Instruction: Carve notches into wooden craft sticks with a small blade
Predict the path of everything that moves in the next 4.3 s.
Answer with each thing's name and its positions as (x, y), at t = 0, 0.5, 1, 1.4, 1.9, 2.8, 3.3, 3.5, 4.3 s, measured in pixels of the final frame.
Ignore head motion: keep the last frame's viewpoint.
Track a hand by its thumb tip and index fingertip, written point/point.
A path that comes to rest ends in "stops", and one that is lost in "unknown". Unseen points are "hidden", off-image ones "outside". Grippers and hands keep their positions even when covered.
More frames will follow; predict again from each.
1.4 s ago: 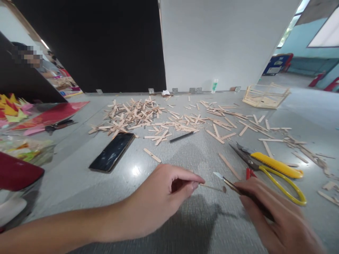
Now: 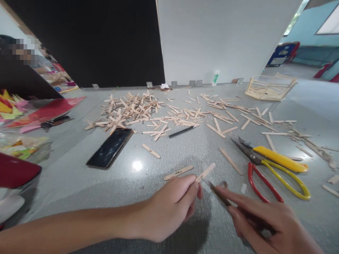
slim gold-handled carving knife: (225, 201) (225, 201) (239, 197) (223, 195) (220, 196) (215, 209) (222, 210) (219, 212) (220, 204)
notched wooden craft stick: (201, 177) (201, 178) (198, 168) (205, 178) (205, 184) (212, 198) (212, 200) (214, 203) (211, 198)
left hand: (203, 181)/(200, 202) (204, 185)/(201, 206) (202, 176)/(197, 197) (205, 185)/(191, 204) (214, 193)/(211, 215) (217, 208)/(202, 230) (220, 210)/(203, 231) (221, 212)/(202, 233) (219, 206)/(204, 230)
right hand: (230, 211)/(212, 191) (226, 207)/(210, 187) (237, 204)/(224, 182) (238, 208)/(225, 185) (237, 205)/(221, 186) (241, 206)/(221, 192) (226, 211)/(223, 215) (228, 214)/(225, 215) (221, 204)/(218, 205)

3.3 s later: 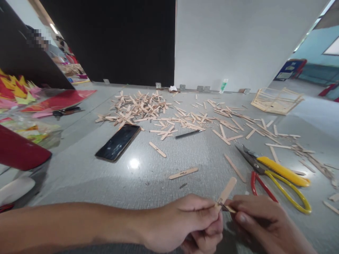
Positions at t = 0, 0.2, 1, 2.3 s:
slim gold-handled carving knife: (231, 210) (231, 212) (228, 205) (236, 192)
notched wooden craft stick: (221, 201) (222, 204) (218, 199) (206, 175)
left hand: (229, 211)/(210, 229) (230, 213)/(209, 232) (227, 207)/(210, 229) (207, 177)/(208, 198)
right hand: (230, 214)/(226, 219) (233, 217)/(229, 219) (225, 208)/(221, 209) (239, 189)/(235, 179)

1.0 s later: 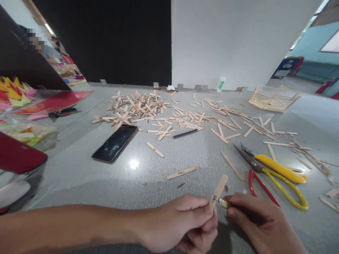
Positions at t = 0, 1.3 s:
slim gold-handled carving knife: (225, 204) (234, 191)
notched wooden craft stick: (215, 198) (203, 174)
left hand: (223, 206)/(206, 228) (204, 176)/(206, 197)
right hand: (222, 206)/(219, 208) (237, 188)/(233, 177)

